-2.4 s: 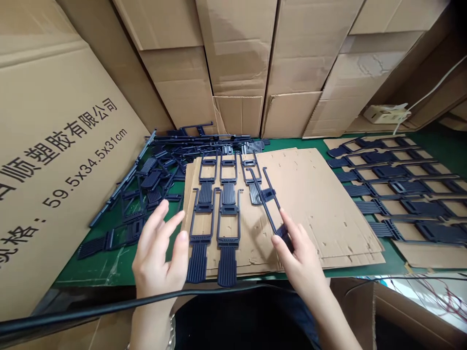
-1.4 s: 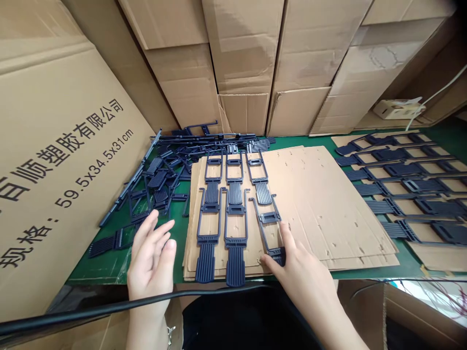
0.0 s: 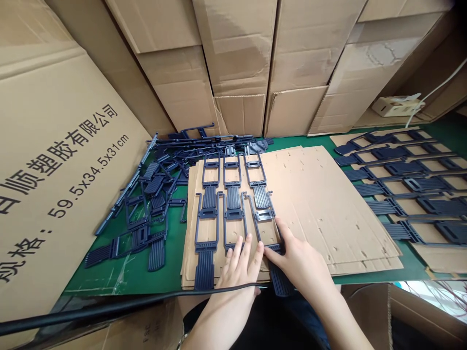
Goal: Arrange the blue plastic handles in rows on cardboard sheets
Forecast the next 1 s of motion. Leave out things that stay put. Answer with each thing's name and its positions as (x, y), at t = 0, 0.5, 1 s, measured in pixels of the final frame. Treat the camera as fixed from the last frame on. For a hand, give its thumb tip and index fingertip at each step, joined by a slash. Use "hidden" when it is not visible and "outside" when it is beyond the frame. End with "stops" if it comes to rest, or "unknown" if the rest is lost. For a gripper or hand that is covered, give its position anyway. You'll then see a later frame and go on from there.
left hand: (244, 284)/(263, 242) (261, 294)/(265, 244) (268, 334)/(279, 272)

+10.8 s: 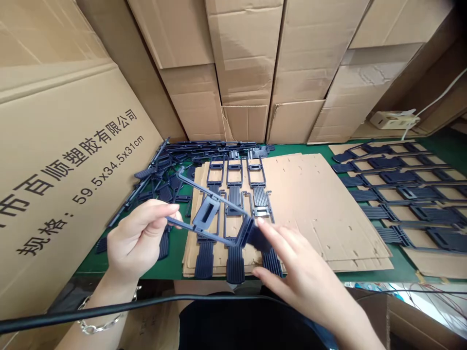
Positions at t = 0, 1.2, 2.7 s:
blue plastic handle: (217, 219) (311, 194) (278, 178)
left hand: (164, 224)/(169, 214) (153, 231)/(156, 226) (155, 238)/(158, 233)
right hand: (262, 262)/(259, 220) (309, 207)/(327, 188) (276, 187)/(283, 168)

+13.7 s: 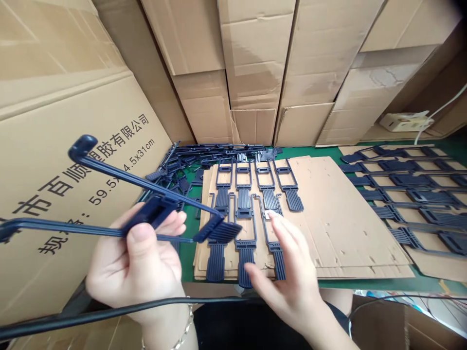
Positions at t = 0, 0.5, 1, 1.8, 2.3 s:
blue plastic handle: (150, 214) (249, 220) (325, 243) (314, 243) (308, 240)
left hand: (148, 219)/(153, 206) (214, 223)/(210, 208) (178, 223)/(179, 217) (187, 229)/(189, 223) (191, 232)/(192, 226)
right hand: (255, 262)/(271, 221) (262, 253)/(275, 219) (323, 257)/(342, 248) (312, 258)/(333, 244) (303, 251)/(321, 235)

